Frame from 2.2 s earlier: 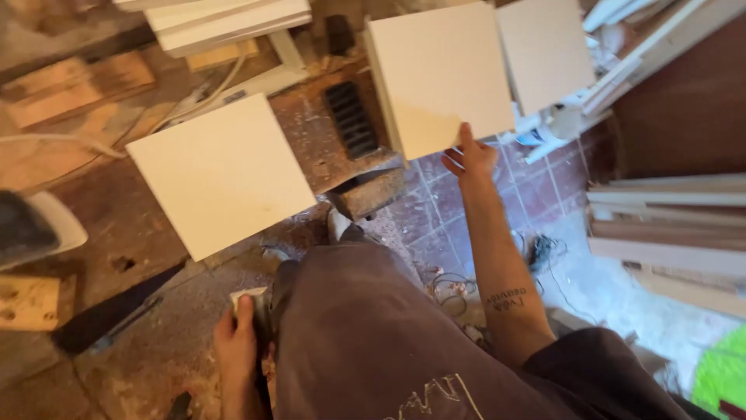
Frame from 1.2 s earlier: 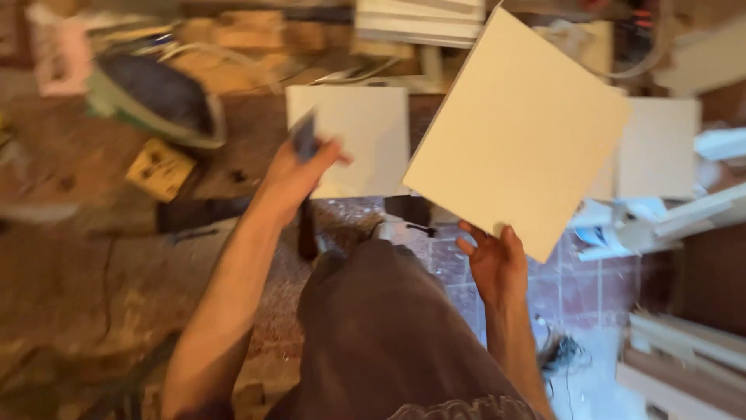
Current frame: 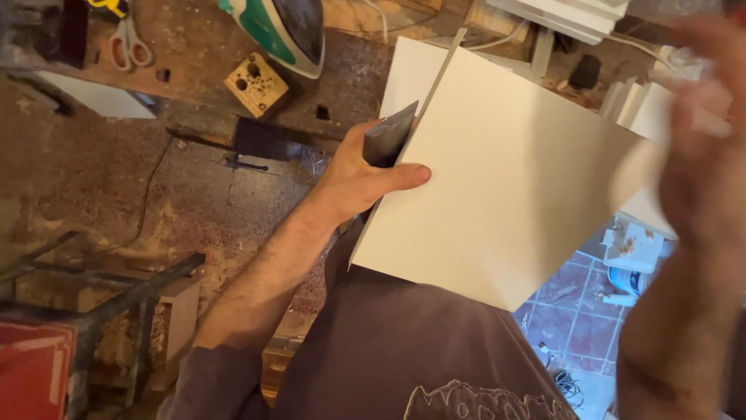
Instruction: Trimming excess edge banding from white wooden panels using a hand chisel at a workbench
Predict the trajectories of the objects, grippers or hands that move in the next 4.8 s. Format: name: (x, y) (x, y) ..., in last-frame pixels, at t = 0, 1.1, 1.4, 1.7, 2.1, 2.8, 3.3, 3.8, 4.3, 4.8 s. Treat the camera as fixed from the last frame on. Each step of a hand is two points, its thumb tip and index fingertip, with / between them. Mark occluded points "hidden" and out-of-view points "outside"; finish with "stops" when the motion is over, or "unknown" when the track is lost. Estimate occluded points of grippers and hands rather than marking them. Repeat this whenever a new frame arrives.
wide chisel with wooden handle: (382, 142) (323, 278) (334, 269) (352, 235) (366, 211) (257, 171) (291, 297) (328, 257) (344, 258) (351, 272)
white square wooden panel: (495, 181) (472, 184) (475, 185) (480, 191) (491, 202) (471, 212) (406, 221) (402, 221) (414, 223) (411, 238)
left hand: (429, 172)/(428, 139) (337, 251)/(342, 261) (351, 244)/(349, 258) (372, 214)/(359, 234) (385, 185)/(374, 206) (230, 95)/(253, 55) (293, 277)/(315, 265) (337, 232)/(357, 232) (355, 230)/(369, 234) (372, 257)/(374, 277)
right hand: (685, 78)/(677, 27) (491, 82)/(527, 111) (479, 92)/(518, 117) (484, 102)/(509, 117) (499, 113)/(530, 126) (434, 202)/(500, 136) (426, 244)/(455, 233) (421, 248)/(448, 249) (431, 251)/(457, 257) (429, 273)/(448, 278)

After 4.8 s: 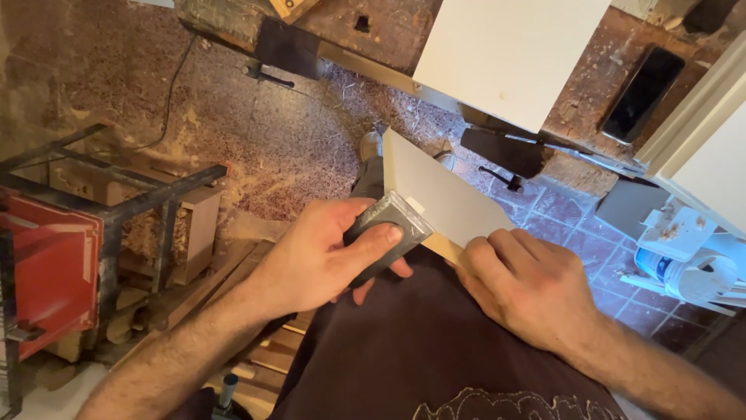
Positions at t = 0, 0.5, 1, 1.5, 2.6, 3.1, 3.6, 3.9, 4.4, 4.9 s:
wide chisel with wooden handle: (373, 243) (318, 182) (367, 176) (323, 168) (354, 272) (351, 270) (355, 264) (368, 235) (285, 200) (38, 342)
white square wooden panel: (449, 208) (446, 215) (461, 209) (525, 181) (592, 164) (568, 172) (555, 188) (536, 196) (483, 223) (450, 228)
left hand: (402, 231)/(399, 251) (352, 179)/(359, 159) (392, 203)/(391, 190) (347, 166)/(340, 133) (374, 254)/(377, 254) (374, 255)/(379, 257) (376, 245)/(364, 264) (386, 219)/(383, 233) (290, 151)/(324, 164) outside/(65, 262)
right hand: (462, 253)/(484, 262) (452, 268)/(476, 274) (452, 312)/(449, 239) (599, 79)/(620, 120) (722, 73)/(713, 45) (695, 85)/(693, 36) (643, 91)/(668, 42) (614, 107)/(644, 69) (515, 174)/(612, 112) (488, 276)/(555, 236)

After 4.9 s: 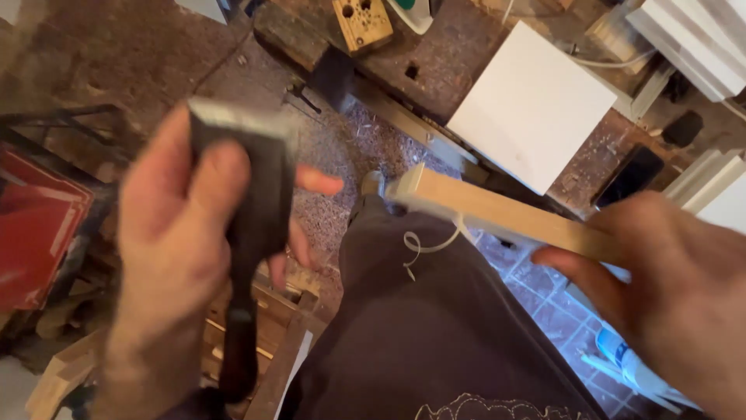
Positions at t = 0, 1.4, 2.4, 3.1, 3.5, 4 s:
wide chisel with wooden handle: (247, 198) (397, 234) (373, 273) (389, 279) (378, 261) (402, 238)
white square wooden panel: (513, 222) (477, 223) (470, 247) (479, 246) (474, 239) (483, 227)
left hand: (246, 163)/(275, 145) (422, 219)/(427, 229) (434, 277)/(375, 298) (450, 286)/(382, 300) (439, 256)/(381, 257) (429, 208)/(466, 216)
right hand: (544, 264)/(606, 236) (485, 280)/(513, 284) (524, 307)/(520, 293) (524, 313)/(523, 296) (526, 306)/(523, 291) (536, 287)/(543, 266)

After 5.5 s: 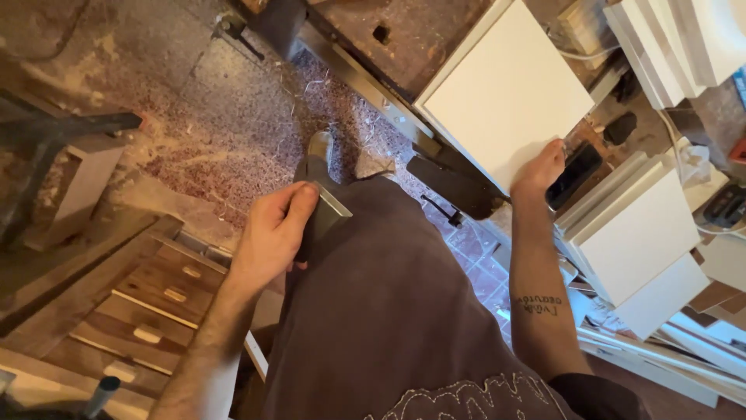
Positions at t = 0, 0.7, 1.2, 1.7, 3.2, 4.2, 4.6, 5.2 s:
wide chisel with wooden handle: (317, 222) (373, 212) (413, 228) (417, 221) (395, 230) (402, 220) (474, 179) (615, 140)
white square wooden panel: (639, 237) (639, 237) (644, 245) (638, 245) (549, 230) (520, 220) (526, 238) (555, 228)
left hand: (301, 187)/(312, 215) (377, 177)/(375, 204) (428, 192)/(406, 219) (427, 188)/(406, 215) (408, 215)/(396, 217) (421, 209)/(394, 216) (494, 169)/(473, 180) (700, 92)/(650, 92)
right hand: (555, 132)/(548, 139) (602, 262)/(580, 261) (622, 274)/(598, 276) (615, 281)/(601, 280) (654, 180)/(651, 201) (587, 155)/(612, 178) (588, 175)/(591, 178) (603, 253)/(636, 230)

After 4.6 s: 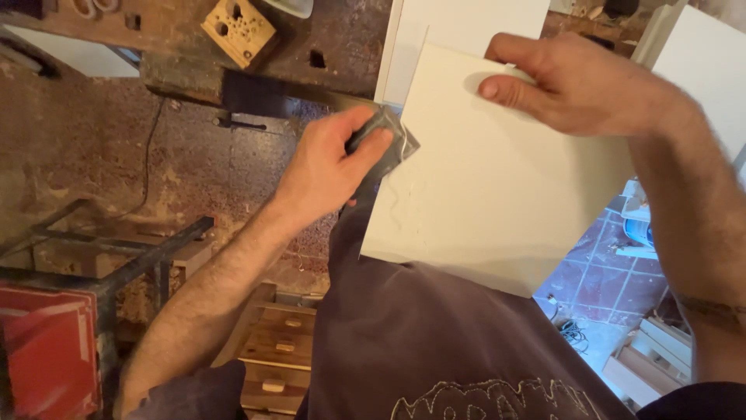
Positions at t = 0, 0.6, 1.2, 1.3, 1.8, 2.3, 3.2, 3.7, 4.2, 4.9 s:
wide chisel with wooden handle: (375, 152) (266, 97) (303, 267) (300, 259) (308, 250) (314, 252) (268, 221) (313, 205) (308, 191) (306, 275)
white square wooden panel: (495, 175) (491, 157) (375, 204) (372, 202) (382, 197) (379, 200) (374, 213) (374, 220) (420, 192) (471, 162)
left hand: (386, 135)/(378, 153) (251, 37)/(292, 39) (307, 242)/(322, 224) (305, 238)/(321, 218) (312, 228)/(326, 216) (326, 237)/(338, 232) (292, 212)/(303, 205) (334, 222)/(331, 202) (338, 203)/(323, 131) (308, 257)/(328, 249)
right hand: (484, 91)/(503, 89) (505, 163)/(538, 122) (406, 230)/(416, 213) (406, 231)/(413, 212) (410, 234)/(417, 212) (408, 237)/(413, 221) (405, 262)/(407, 246) (398, 318)/(373, 238) (424, 92)/(444, 111) unknown

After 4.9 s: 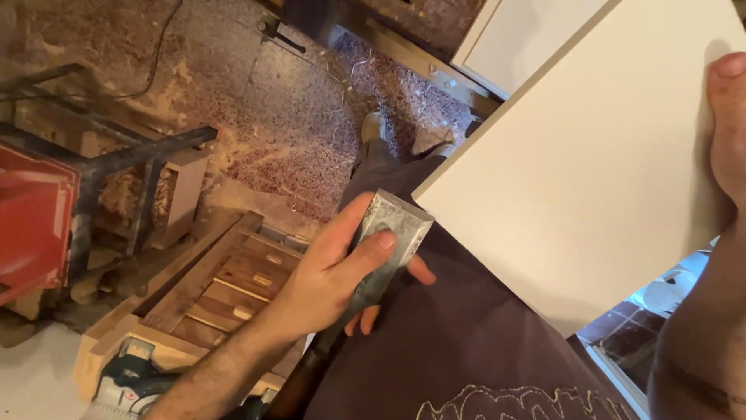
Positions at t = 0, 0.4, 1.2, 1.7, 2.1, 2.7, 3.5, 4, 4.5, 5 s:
wide chisel with wooden handle: (380, 251) (391, 246) (399, 196) (384, 57) (282, 205) (367, 225) (379, 236) (323, 270) (341, 258) (347, 269)
white square wooden panel: (562, 175) (598, 166) (561, 176) (548, 199) (534, 154) (462, 193) (462, 206) (464, 234) (462, 237) (465, 242)
left hand: (394, 235)/(406, 228) (411, 229)/(420, 226) (413, 171)/(425, 181) outside/(436, 12) (291, 184)/(321, 162) (380, 205)/(398, 199) (403, 224)/(413, 226) (369, 248)/(347, 254) (388, 269)/(336, 291) (400, 279)/(345, 301)

